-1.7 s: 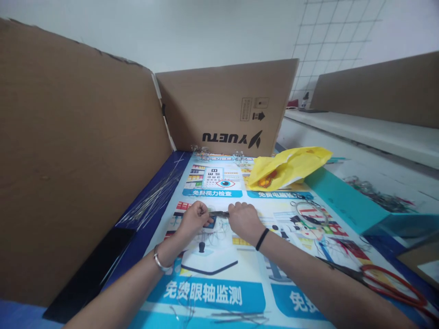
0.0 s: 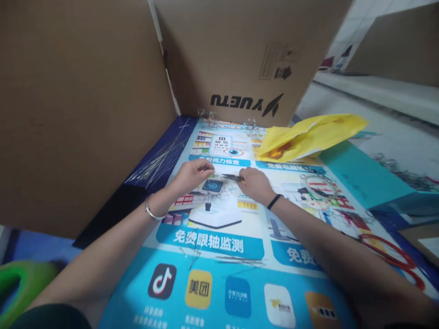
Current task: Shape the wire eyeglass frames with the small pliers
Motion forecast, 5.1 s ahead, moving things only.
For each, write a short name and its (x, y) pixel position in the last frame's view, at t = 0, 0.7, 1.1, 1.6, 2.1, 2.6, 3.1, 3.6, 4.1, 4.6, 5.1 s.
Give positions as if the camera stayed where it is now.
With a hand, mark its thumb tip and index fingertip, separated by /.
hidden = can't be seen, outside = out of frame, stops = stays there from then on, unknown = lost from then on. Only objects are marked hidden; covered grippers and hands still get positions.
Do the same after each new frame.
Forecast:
small pliers with yellow handles: (235, 177) (233, 179) (233, 179) (235, 179) (234, 179) (234, 178) (234, 179) (234, 179) (229, 190) (238, 174) (244, 170)
thin bent wire frame piece: (189, 259) hidden hidden hidden (209, 233) (210, 231) (209, 227) (208, 224) (216, 205) (217, 197) (225, 190)
left hand: (211, 173)/(213, 175) (214, 263)/(215, 266) (197, 247)/(206, 252) (207, 239)/(207, 245) (208, 223)/(213, 226) (207, 226)/(209, 230) (198, 225)/(198, 232) (207, 220)/(205, 222) (215, 202)/(208, 205) (221, 187)/(217, 194) (234, 178)/(227, 184)
right hand: (240, 181)/(241, 179) (240, 182)/(241, 178) (238, 181)/(240, 178) (239, 182)/(241, 179) (238, 181)/(240, 179) (238, 181)/(240, 179) (238, 181)/(240, 179) (238, 181)/(238, 181) (221, 200)/(224, 203) (223, 186)/(227, 193) (229, 177)/(232, 185)

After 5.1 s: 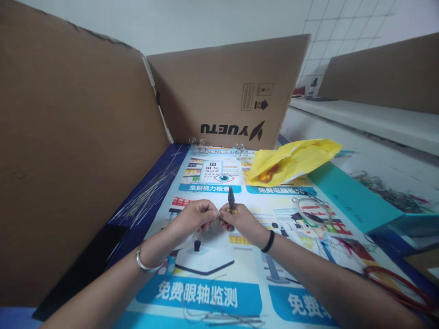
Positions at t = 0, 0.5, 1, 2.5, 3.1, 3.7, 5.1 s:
small pliers with yellow handles: (232, 201) (231, 203) (229, 206) (216, 217) (216, 217) (221, 217) (221, 214)
thin bent wire frame piece: (219, 218) (217, 218) (215, 214) (206, 200) stops
left hand: (221, 213)/(215, 218) (218, 212)/(213, 218) (216, 208)/(213, 212) (200, 196)/(203, 199) (201, 197)/(203, 199) (202, 197)/(203, 202) (203, 201)/(207, 202)
right hand: (216, 211)/(222, 218) (215, 212)/(222, 217) (215, 214)/(220, 218) (213, 223)/(218, 243) (211, 223)/(218, 240) (215, 223)/(227, 230) (214, 222)/(226, 233)

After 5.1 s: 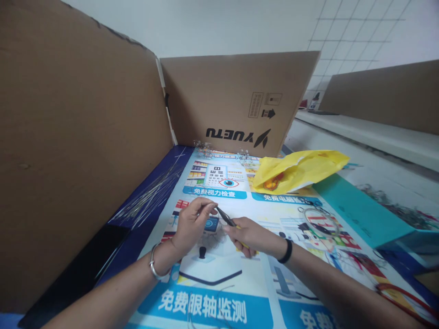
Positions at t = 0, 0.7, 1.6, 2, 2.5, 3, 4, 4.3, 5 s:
small pliers with yellow handles: (229, 220) (229, 221) (231, 220) (232, 219) (231, 221) (225, 238) (230, 221) (230, 221) (228, 226)
left hand: (212, 205)/(217, 207) (212, 205)/(216, 207) (212, 203)/(213, 206) (214, 204)/(216, 208) (214, 207)/(214, 210) (207, 201)/(206, 204) (213, 203)/(213, 205) (214, 204)/(214, 207) (212, 207)/(209, 211)
right hand: (222, 228)/(234, 241) (223, 227)/(234, 239) (225, 225)/(233, 230) (226, 224)/(233, 230) (225, 226)/(232, 234) (227, 235)/(233, 236) (223, 225)/(233, 236) (223, 225)/(233, 236) (222, 231)/(234, 241)

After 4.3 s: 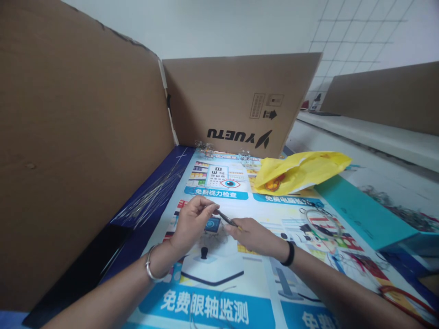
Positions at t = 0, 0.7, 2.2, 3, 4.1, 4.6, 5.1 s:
small pliers with yellow handles: (232, 222) (230, 227) (233, 222) (234, 215) (231, 215) (232, 217) (230, 213)
thin bent wire frame piece: (217, 209) (215, 215) (220, 220) (218, 215) (219, 214) (219, 219) (217, 212)
left hand: (216, 205)/(216, 208) (214, 208)/(211, 211) (216, 212)/(216, 217) (217, 211)/(215, 214) (219, 209)/(217, 213) (220, 210)/(214, 214) (217, 204)/(213, 210)
right hand: (225, 225)/(234, 237) (223, 232)/(236, 242) (238, 223)/(245, 217) (239, 216)/(249, 210) (240, 214)/(245, 212) stops

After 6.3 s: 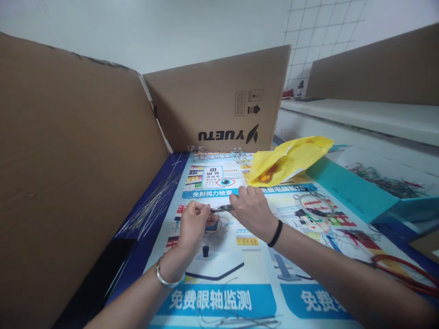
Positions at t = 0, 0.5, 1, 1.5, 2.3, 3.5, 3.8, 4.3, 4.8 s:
small pliers with yellow handles: (224, 208) (227, 209) (226, 207) (225, 207) (227, 208) (230, 213) (229, 215) (229, 219) (230, 220)
thin bent wire frame piece: (211, 211) (214, 213) (211, 211) (211, 211) (214, 213) (217, 218) (216, 219) (217, 222) (219, 223)
left hand: (211, 204)/(206, 208) (213, 206)/(208, 211) (211, 204)/(206, 210) (213, 205)/(206, 210) (216, 209)/(207, 213) (217, 212)/(215, 219) (215, 212)/(213, 221) (217, 216)/(214, 226) (221, 220)/(217, 223)
right hand: (230, 207)/(237, 202) (234, 208)/(238, 204) (232, 206)/(238, 201) (233, 203)/(238, 201) (229, 201)/(239, 202) (231, 208)/(238, 207) (233, 212)/(237, 209) (235, 217)/(236, 212) (228, 212)/(239, 212)

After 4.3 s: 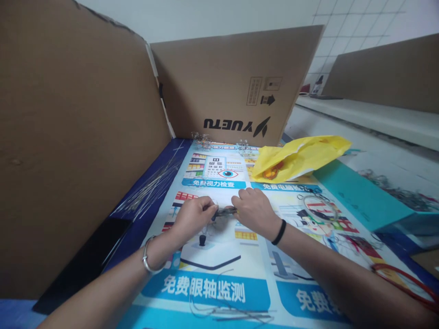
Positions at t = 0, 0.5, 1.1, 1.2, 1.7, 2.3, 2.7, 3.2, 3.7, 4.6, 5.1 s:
small pliers with yellow handles: (228, 211) (230, 212) (231, 210) (230, 210) (230, 211) (229, 214) (230, 216) (232, 210) (233, 203) (237, 199) (228, 209)
thin bent wire frame piece: (217, 213) (220, 214) (219, 213) (219, 213) (218, 213) (217, 213) (218, 213) (216, 206) (215, 223) (213, 216) (219, 215)
left hand: (218, 207)/(214, 216) (222, 211)/(217, 214) (222, 208)/(215, 210) (221, 208)/(215, 211) (219, 208)/(214, 212) (216, 209)/(216, 215) (214, 210)/(217, 215) (212, 201)/(213, 209) (209, 225)/(213, 232) (208, 214)/(210, 221) (215, 213)/(219, 217)
right hand: (235, 210)/(237, 205) (230, 204)/(240, 205) (231, 202)/(242, 202) (231, 202)/(242, 202) (231, 202)/(241, 203) (235, 216)/(237, 215) (228, 220)/(235, 221) (228, 212)/(238, 215) (230, 205)/(238, 208) (230, 202)/(234, 207) (222, 217)/(226, 222)

